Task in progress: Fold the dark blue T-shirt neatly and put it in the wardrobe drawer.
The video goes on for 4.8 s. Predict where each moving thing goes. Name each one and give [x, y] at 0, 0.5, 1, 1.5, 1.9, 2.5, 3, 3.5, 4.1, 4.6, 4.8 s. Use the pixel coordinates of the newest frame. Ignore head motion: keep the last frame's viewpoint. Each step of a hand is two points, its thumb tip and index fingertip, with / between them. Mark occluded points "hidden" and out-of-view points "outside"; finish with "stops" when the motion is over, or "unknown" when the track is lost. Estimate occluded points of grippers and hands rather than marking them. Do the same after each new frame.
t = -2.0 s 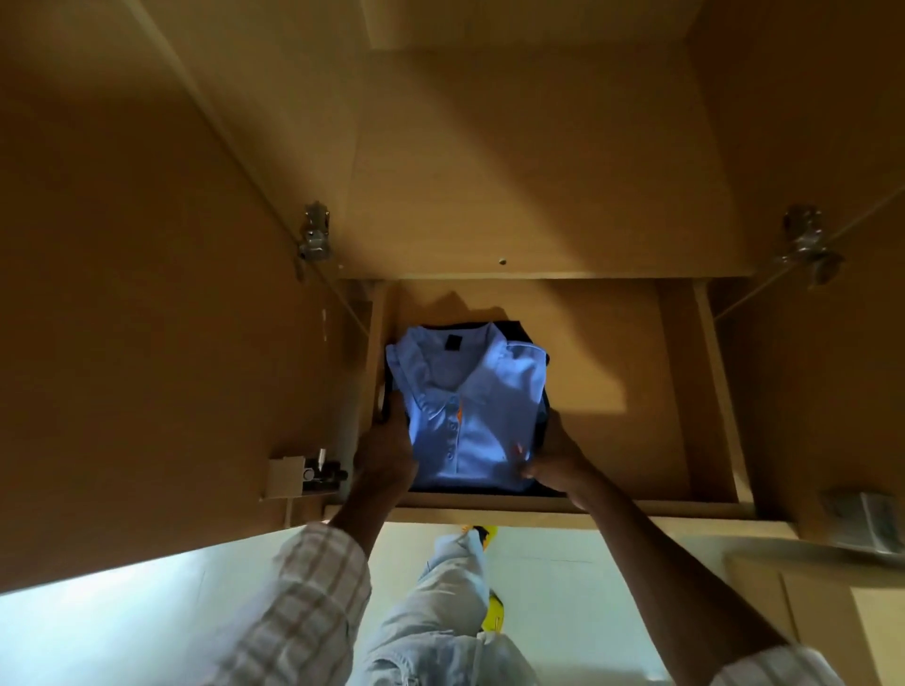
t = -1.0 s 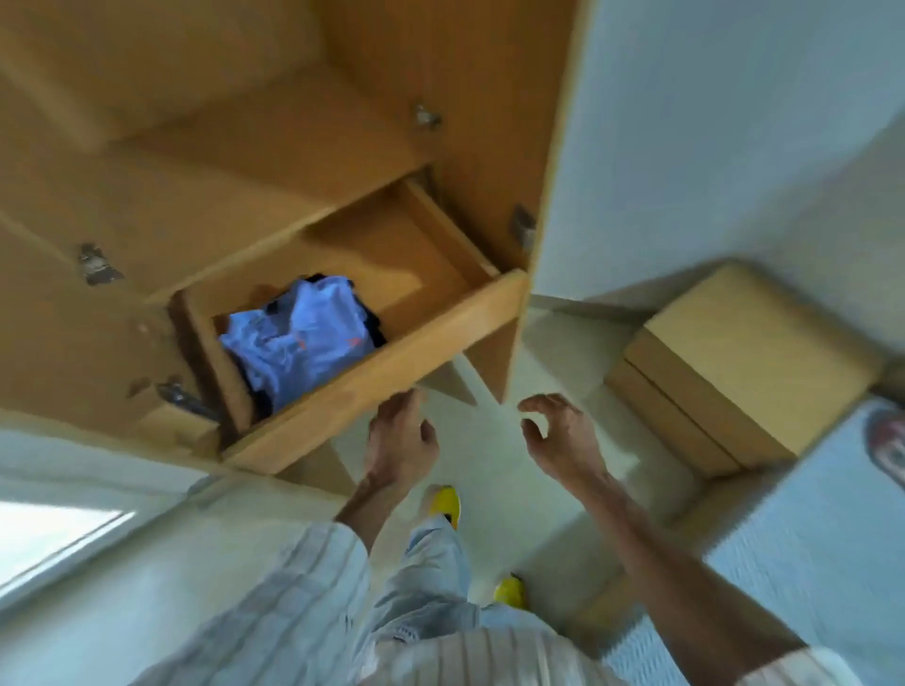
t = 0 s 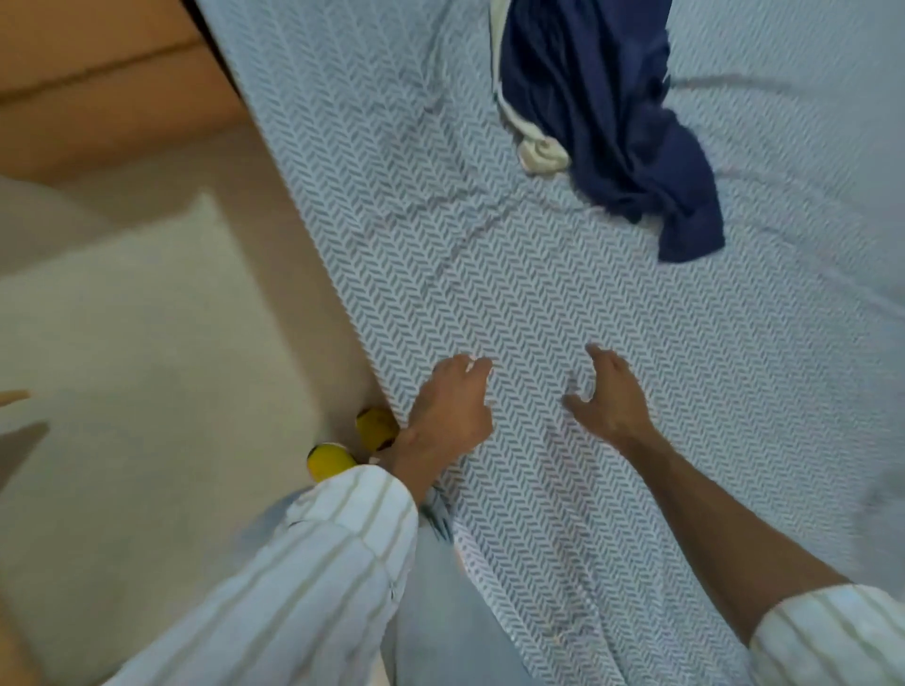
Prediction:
dark blue T-shirt: [611, 102] [611, 102] [611, 102] [610, 87] [646, 202] [579, 272] [578, 309] [628, 330] [692, 271] [671, 326] [679, 314]
left hand: [483, 404]/[483, 360] [471, 368]/[476, 326] [563, 425]/[548, 387] [576, 412]/[555, 353] [616, 362]/[623, 367] [618, 457]/[627, 444] [621, 417]/[639, 402] [704, 383]/[692, 396] [901, 450]/[890, 501] outside outside
right hand: [562, 403]/[592, 353] [537, 407]/[571, 349] [591, 355]/[600, 327] [672, 236]/[673, 231] [643, 392]/[651, 403] [654, 337]/[627, 319] [687, 412]/[661, 426] [764, 377]/[778, 363] outside outside outside

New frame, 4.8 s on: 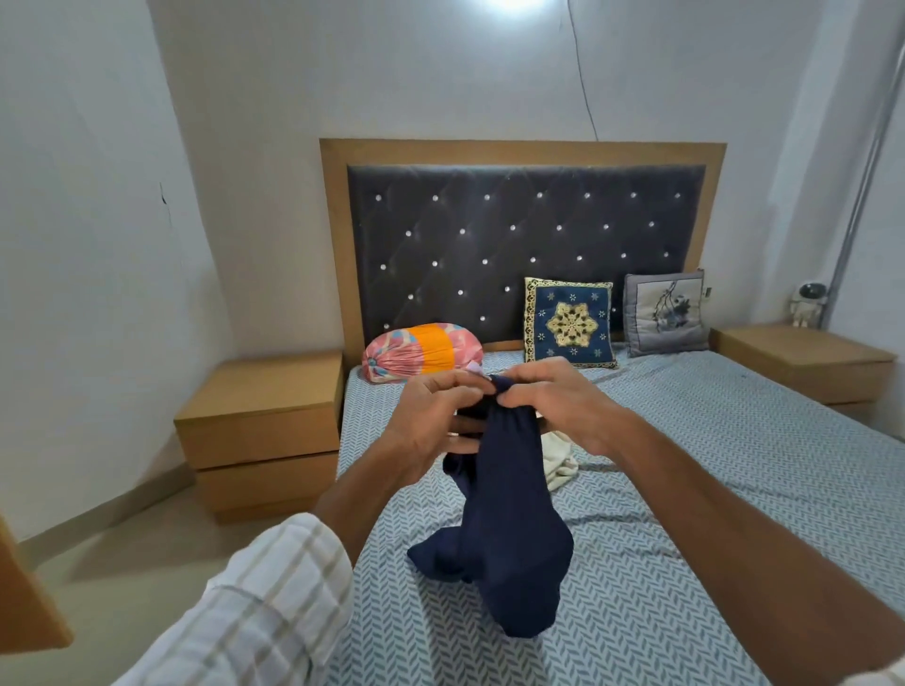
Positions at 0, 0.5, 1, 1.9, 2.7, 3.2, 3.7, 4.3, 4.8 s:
dark blue T-shirt: [509, 516] [524, 471] [472, 478] [465, 509] [490, 512] [530, 508] [485, 504] [520, 522] [506, 514]
left hand: [478, 397]/[492, 393] [478, 353]/[482, 366] [446, 348]/[460, 347] [428, 326]/[420, 349] [481, 345]/[513, 359] [471, 444]/[468, 451] [450, 379]/[437, 361] [428, 383]/[431, 382] [403, 370]/[409, 370]
right hand: [500, 403]/[484, 394] [514, 361]/[494, 369] [529, 339]/[513, 342] [544, 300]/[518, 323] [472, 391]/[475, 364] [559, 334]/[517, 328] [625, 370]/[609, 374] [594, 387]/[568, 377] [624, 376]/[604, 384]

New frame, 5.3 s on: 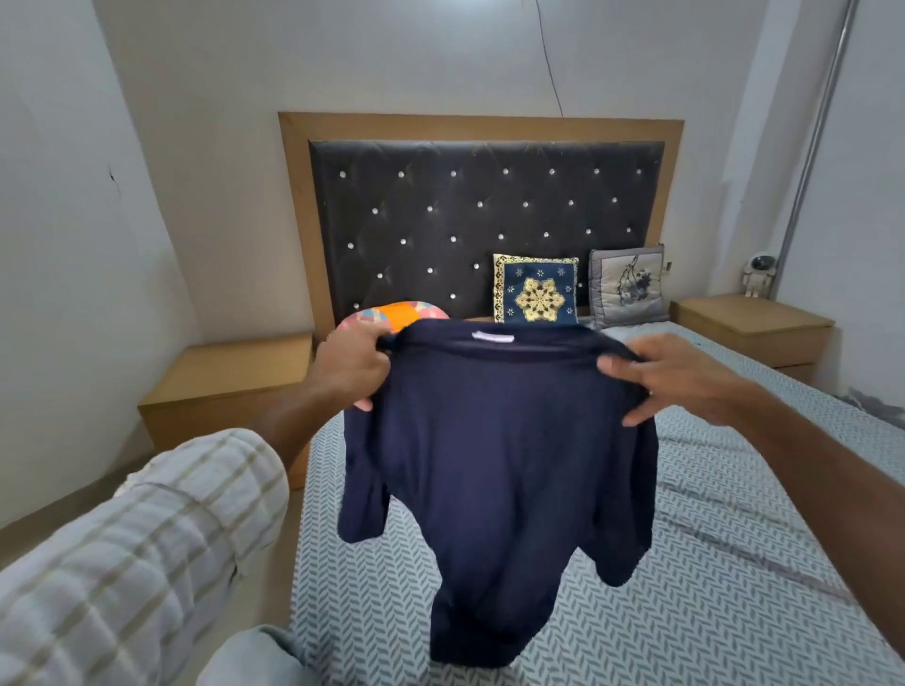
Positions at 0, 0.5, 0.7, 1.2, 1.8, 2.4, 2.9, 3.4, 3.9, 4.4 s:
dark blue T-shirt: [498, 467] [523, 476] [545, 364] [579, 256] [557, 558] [562, 627] [573, 626] [566, 618] [576, 624] [579, 625]
left hand: [376, 349]/[399, 338] [447, 358]/[449, 368] [464, 240]/[468, 254] [456, 173]/[455, 191] [456, 674]/[464, 663] outside outside outside outside outside
right hand: [595, 364]/[591, 371] [648, 396]/[649, 408] [680, 275]/[673, 269] [744, 201]/[727, 203] outside outside outside outside outside outside/[765, 662]

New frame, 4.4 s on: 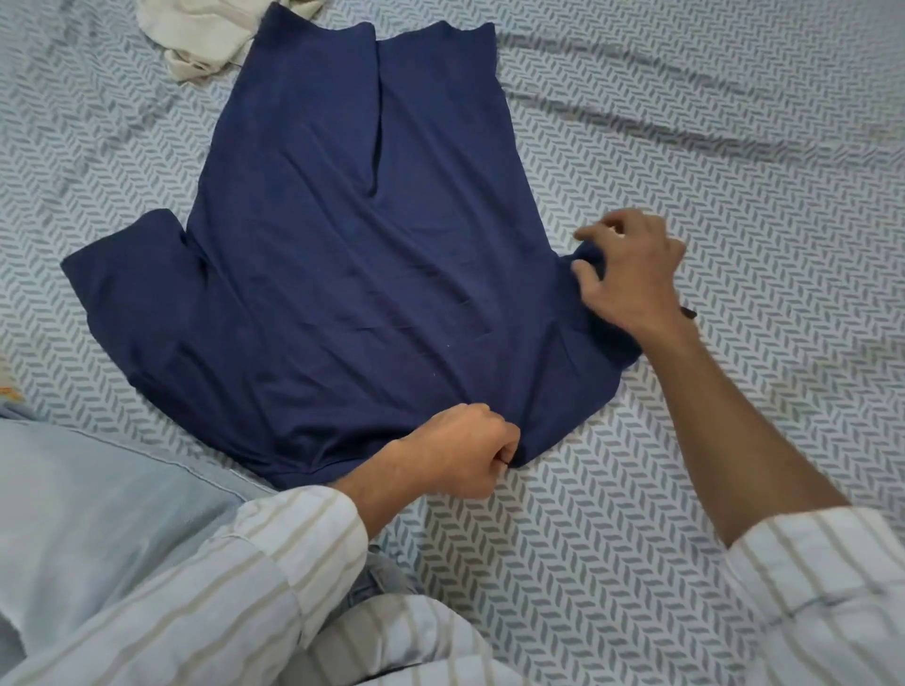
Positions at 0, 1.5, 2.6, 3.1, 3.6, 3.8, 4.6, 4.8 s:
dark blue T-shirt: [371, 262] [410, 250] [436, 229] [413, 267] [364, 252] [337, 256] [318, 236] [326, 237]
left hand: [493, 460]/[497, 462] [506, 37]/[477, 34] [528, 10]/outside [241, 241]/[215, 202] [175, 265]/[189, 217] [188, 247]/[186, 238] [187, 260]/[141, 259] [189, 259]/[156, 264]
right hand: [580, 264]/[582, 240] [566, 258]/[577, 267] [577, 266]/[582, 275] [539, 253]/[572, 221] [277, 179]/[266, 168] [244, 101]/[243, 94] [228, 19]/[239, 28] [239, 44]/[248, 42]

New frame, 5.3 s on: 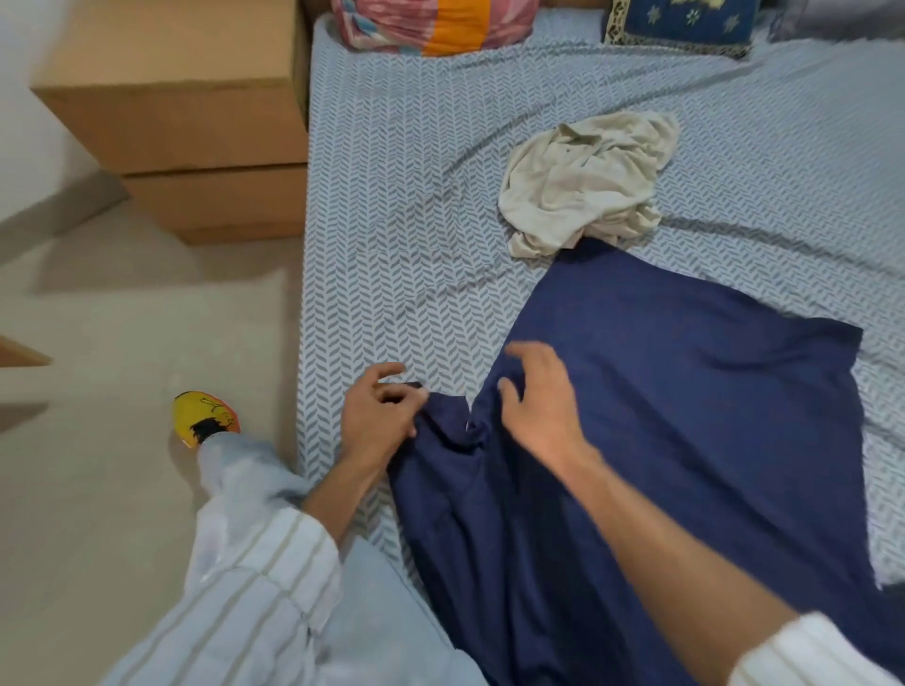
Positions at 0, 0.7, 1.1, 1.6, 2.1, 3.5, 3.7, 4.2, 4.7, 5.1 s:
dark blue T-shirt: [658, 474] [659, 538] [670, 562] [708, 548] [723, 549] [669, 488] [689, 494] [685, 491] [679, 484] [712, 515]
left hand: [422, 395]/[407, 375] [368, 453]/[363, 449] [404, 453]/[402, 444] [533, 629]/[547, 539] [467, 634]/[498, 561] [594, 492]/[582, 490] [635, 512]/[626, 503] [568, 456]/[548, 439] [553, 459]/[544, 444] [559, 475]/[549, 451]
right hand: [507, 386]/[507, 357] [404, 592]/[388, 581] [455, 505]/[447, 515] [603, 538]/[588, 527] [625, 544]/[630, 531] [612, 266]/[619, 269] [676, 283]/[687, 281] [632, 276]/[638, 259] [630, 264]/[648, 243] [629, 438]/[648, 448]

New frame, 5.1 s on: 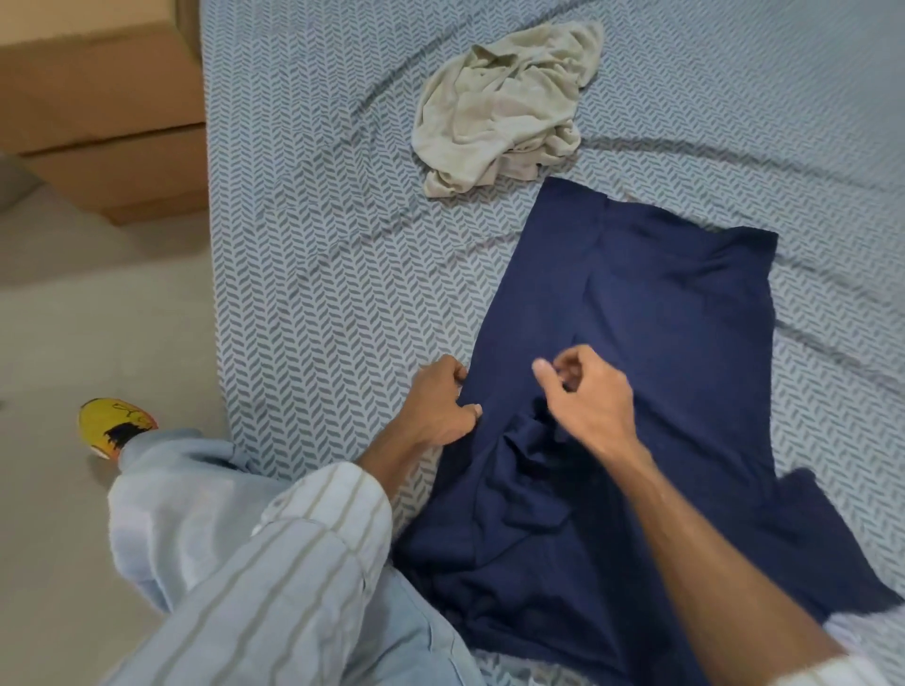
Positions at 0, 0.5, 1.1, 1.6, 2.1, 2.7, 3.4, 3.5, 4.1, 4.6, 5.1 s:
dark blue T-shirt: [615, 424] [618, 469] [610, 472] [616, 460] [613, 459] [623, 452] [579, 450] [581, 454] [577, 437] [571, 423] [567, 405]
left hand: [476, 406]/[466, 384] [429, 551]/[403, 547] [392, 585]/[406, 557] [411, 572]/[428, 538] [447, 612]/[441, 549] [592, 532]/[590, 521] [527, 474]/[540, 475] [532, 480]/[544, 483] [551, 433]/[564, 417] [590, 438]/[579, 429] [569, 435]/[563, 431]
right hand: [536, 362]/[557, 370] [563, 468]/[564, 471] [605, 518]/[643, 491] [590, 541]/[655, 494] [638, 523]/[685, 484] [816, 532]/[821, 547] [632, 596]/[632, 520] [633, 602]/[632, 530] [637, 497]/[625, 479] [666, 255]/[672, 276] [633, 207]/[628, 216]

